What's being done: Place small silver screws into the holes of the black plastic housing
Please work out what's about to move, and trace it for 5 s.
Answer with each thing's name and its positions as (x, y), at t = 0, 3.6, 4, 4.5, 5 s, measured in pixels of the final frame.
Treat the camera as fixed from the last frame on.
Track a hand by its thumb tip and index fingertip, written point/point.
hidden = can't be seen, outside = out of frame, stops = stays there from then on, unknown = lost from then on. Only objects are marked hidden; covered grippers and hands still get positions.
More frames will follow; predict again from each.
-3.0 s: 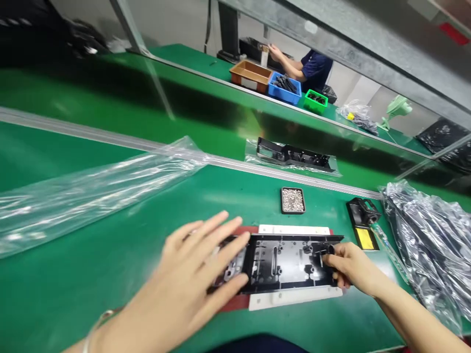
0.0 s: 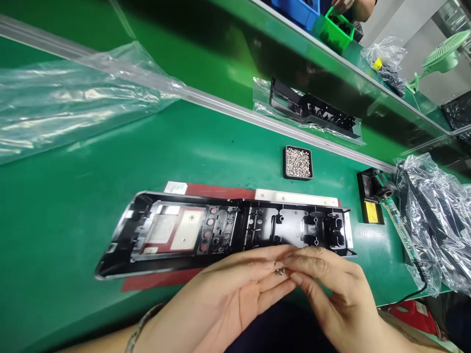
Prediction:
handful of small silver screws: (280, 270) (265, 263) stops
left hand: (279, 264)/(296, 247) (254, 255)/(276, 249) (244, 262)/(276, 244) (248, 258)/(273, 240) (254, 259)/(281, 236)
right hand: (299, 272)/(279, 271) (329, 241)/(318, 243) (251, 287)/(262, 262) (250, 257)/(263, 236) (287, 217)/(279, 220)

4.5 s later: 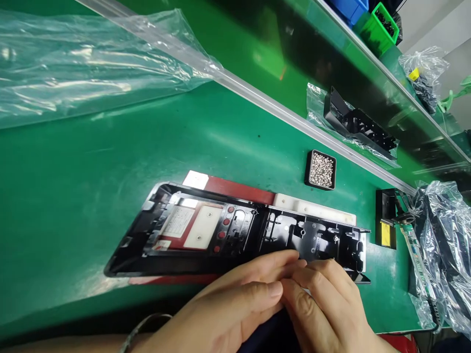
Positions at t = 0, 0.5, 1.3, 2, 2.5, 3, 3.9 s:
handful of small silver screws: (283, 281) (282, 282) (282, 283) hidden hidden hidden (271, 305)
left hand: (273, 279)/(295, 257) (279, 281)/(296, 248) (271, 280)/(284, 258) (275, 299)/(296, 263) (250, 265)/(269, 237) (252, 262)/(282, 236) (277, 268)/(310, 269)
right hand: (269, 271)/(283, 248) (312, 232)/(302, 234) (328, 249)/(315, 245) (299, 299)/(284, 300) (313, 267)/(301, 271) (305, 253)/(302, 267) (295, 303)/(277, 312)

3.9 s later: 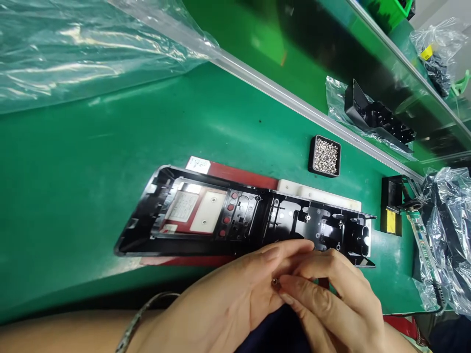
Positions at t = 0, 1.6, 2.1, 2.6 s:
right hand: (300, 281)/(282, 289) (334, 242)/(332, 245) (338, 238)/(338, 242) (352, 269)/(338, 250)

